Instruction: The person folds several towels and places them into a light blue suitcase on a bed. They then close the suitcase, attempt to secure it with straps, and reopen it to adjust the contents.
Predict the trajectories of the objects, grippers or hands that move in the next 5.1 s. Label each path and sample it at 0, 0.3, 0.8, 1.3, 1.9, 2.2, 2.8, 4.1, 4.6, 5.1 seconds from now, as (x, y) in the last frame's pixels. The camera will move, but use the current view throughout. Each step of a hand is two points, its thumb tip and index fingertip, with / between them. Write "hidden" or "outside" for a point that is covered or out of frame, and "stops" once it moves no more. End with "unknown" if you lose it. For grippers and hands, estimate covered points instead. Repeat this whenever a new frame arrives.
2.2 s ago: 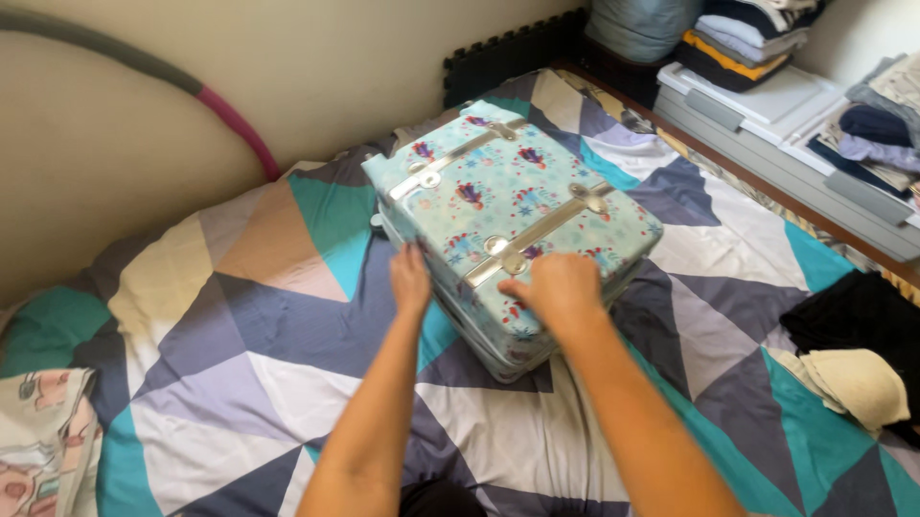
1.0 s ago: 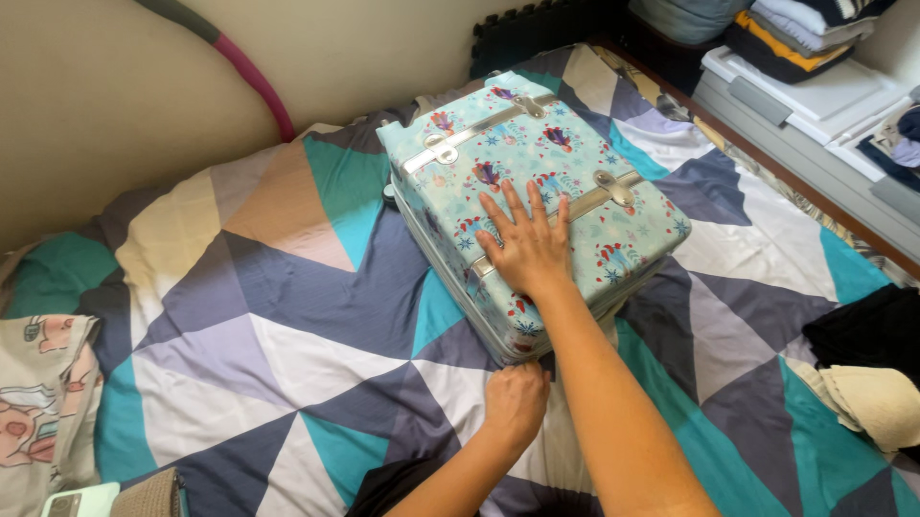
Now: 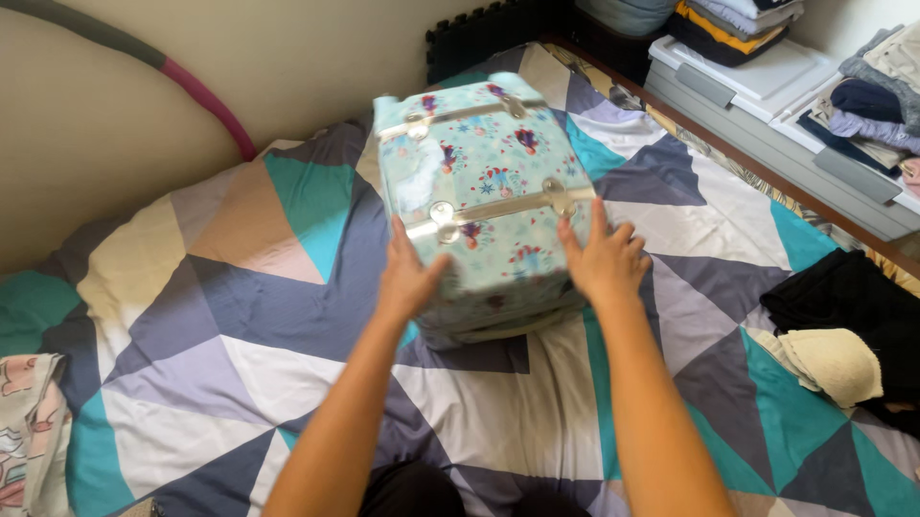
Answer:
light blue patterned suitcase: (486, 208) (478, 222) (469, 223) (468, 220) (473, 210) (448, 209) (458, 208) (454, 212) (465, 231) (473, 307)
left hand: (446, 254)/(389, 216) (359, 216)/(347, 205) (381, 314)/(373, 311) (467, 359)/(467, 358) (426, 283)/(369, 283) (427, 251)/(335, 262) (413, 239)/(332, 234) (370, 315)/(378, 289) (412, 377)/(416, 348) (461, 457)/(458, 449)
right hand: (557, 229)/(597, 202) (502, 273)/(549, 245) (418, 241)/(436, 198) (413, 241)/(433, 196) (442, 223)/(449, 183) (478, 219)/(483, 186) (467, 351)/(480, 354) (399, 350)/(397, 311) (432, 385)/(431, 361) (477, 457)/(489, 444)

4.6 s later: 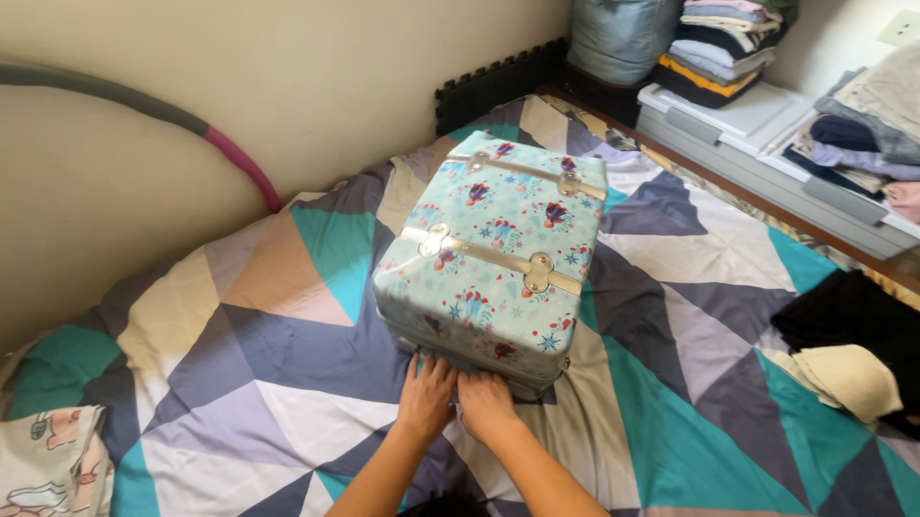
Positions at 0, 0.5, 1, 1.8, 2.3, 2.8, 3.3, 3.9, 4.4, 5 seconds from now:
light blue patterned suitcase: (496, 258) (512, 322) (508, 308) (485, 191) (492, 184) (498, 191) (502, 190) (513, 205) (515, 196) (521, 211)
left hand: (449, 402)/(452, 373) (506, 477)/(502, 470) (507, 322)/(504, 302) (478, 144)/(463, 119) (485, 115)/(469, 98) (446, 132)/(417, 97) (453, 119)/(417, 91) (461, 90)/(403, 78) (441, 110)/(410, 104) (482, 185)/(425, 173)
right hand: (467, 410)/(465, 386) (521, 478)/(531, 464) (526, 330)/(531, 320) (492, 151)/(504, 109) (500, 113)/(509, 89) (522, 121)/(528, 101) (482, 142)/(553, 119) (564, 139)/(602, 107) (467, 200)/(541, 155) (578, 227)/(609, 148)

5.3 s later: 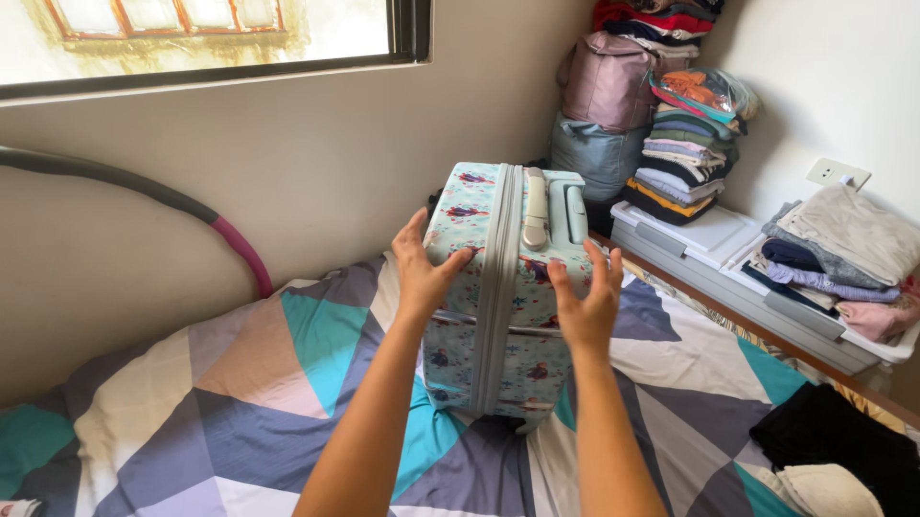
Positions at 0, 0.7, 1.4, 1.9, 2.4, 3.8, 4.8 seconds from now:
light blue patterned suitcase: (506, 292) (530, 290) (524, 291) (509, 285) (534, 289) (531, 306) (537, 331)
left hand: (466, 245)/(423, 216) (522, 277)/(505, 260) (450, 183)/(419, 169) (443, 204)/(400, 202) (489, 242)/(434, 237) (464, 301)/(477, 243) (501, 370)/(476, 298)
right hand: (552, 268)/(582, 243) (619, 246)/(621, 238) (467, 288)/(515, 245) (543, 293)/(561, 238) (616, 293)/(618, 237) (583, 340)/(586, 259) (585, 400)/(621, 325)

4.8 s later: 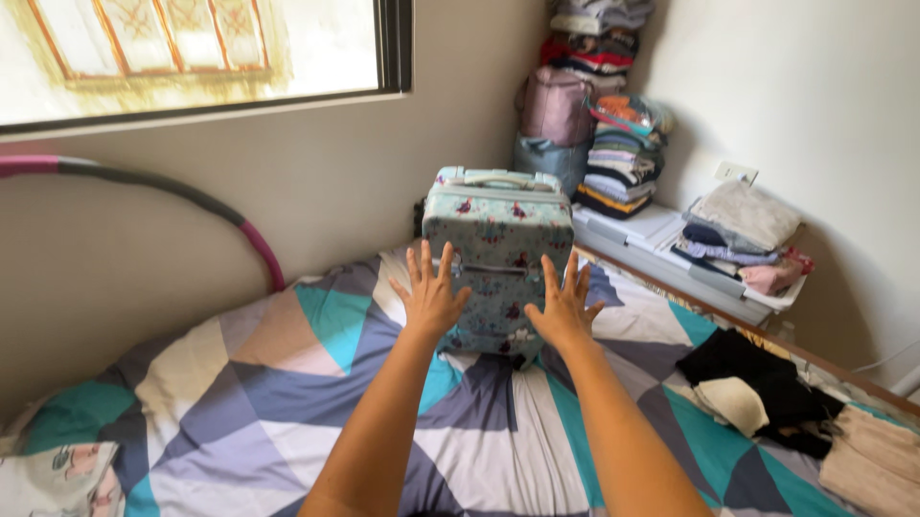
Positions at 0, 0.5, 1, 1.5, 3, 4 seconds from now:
light blue patterned suitcase: (494, 264) (494, 264) (494, 264) (494, 264) (494, 264) (478, 242)
left hand: (469, 292)/(449, 244) (472, 290)/(453, 242) (468, 295)/(449, 247) (467, 297)/(448, 251) (442, 277)/(427, 266) (451, 238)/(397, 248)
right hand: (527, 309)/(546, 256) (521, 310)/(540, 257) (524, 307)/(542, 253) (525, 307)/(541, 254) (528, 255)/(537, 262) (537, 198)/(528, 180)

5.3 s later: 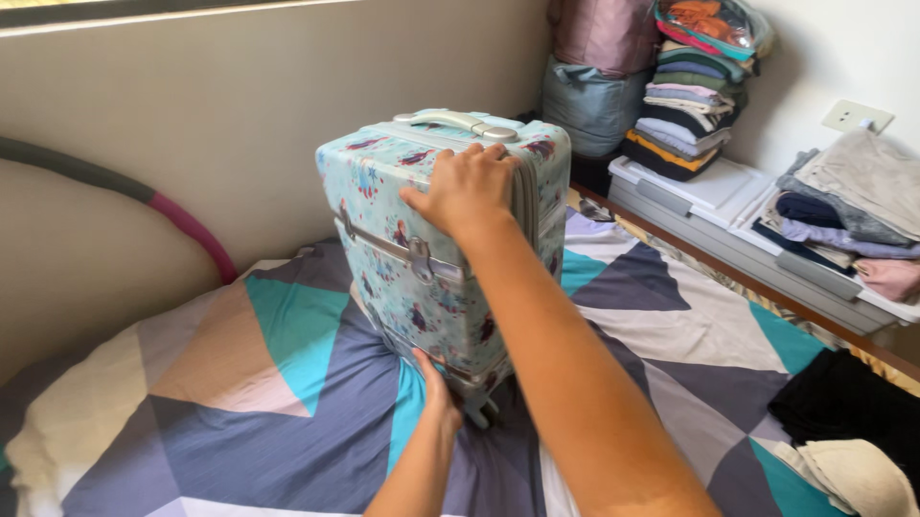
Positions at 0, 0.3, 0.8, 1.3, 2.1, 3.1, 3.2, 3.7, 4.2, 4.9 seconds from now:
light blue patterned suitcase: (446, 258) (446, 267) (479, 254) (517, 238) (610, 284) (507, 349) (504, 354) (524, 363) (493, 355) (505, 351)
left hand: (412, 352)/(453, 356) (381, 350)/(420, 373) (410, 334)/(435, 350) (454, 296)/(431, 321) (545, 262)/(487, 250) (509, 356)/(489, 312) (587, 360)/(559, 309) (630, 413)/(608, 347) (600, 389)/(593, 349) (534, 386)/(542, 341)
right hand: (407, 198)/(454, 166) (373, 211)/(403, 163) (475, 178)/(489, 144) (600, 158)/(609, 158) (734, 323)/(738, 337) (652, 360)/(661, 372) (647, 373)/(658, 383) (644, 432)/(651, 454) (643, 322)/(626, 322) (644, 357)/(623, 351)

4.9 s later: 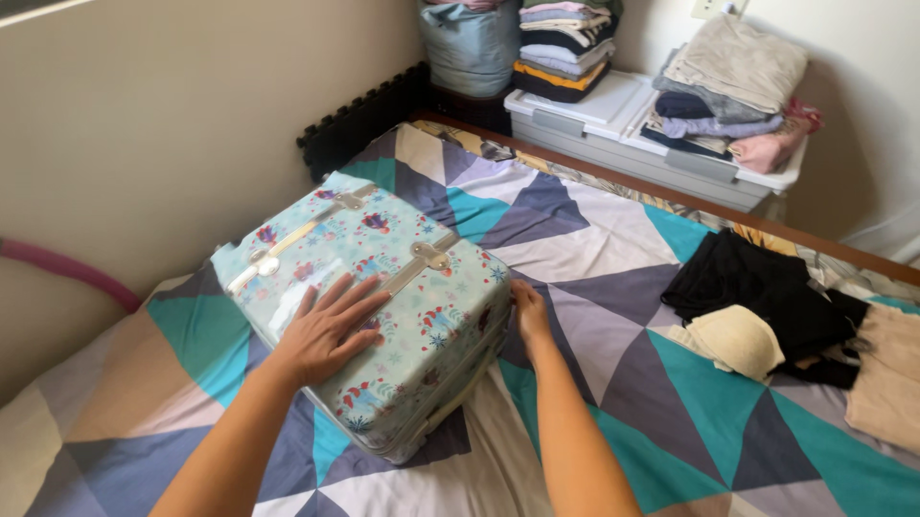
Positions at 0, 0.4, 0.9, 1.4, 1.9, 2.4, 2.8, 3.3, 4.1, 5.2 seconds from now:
light blue patterned suitcase: (371, 309) (373, 312) (371, 311) (367, 313) (376, 315) (367, 302) (387, 303) (373, 290) (400, 293) (395, 275)
left hand: (380, 334)/(387, 293) (382, 338)/(387, 295) (384, 337)/(389, 295) (385, 337)/(389, 296) (422, 315)/(414, 284) (437, 291)/(422, 264) (395, 295)/(376, 259) (390, 293)/(353, 260) (341, 295)/(304, 265) (375, 334)/(307, 325)
right hand: (516, 281)/(502, 279) (515, 295)/(508, 292) (509, 349)/(503, 340) (435, 414)/(438, 401) (487, 384)/(478, 368) (455, 421)/(461, 420) (433, 413)/(431, 421) (480, 360)/(477, 359) (375, 393)/(379, 390) (406, 405)/(414, 400)

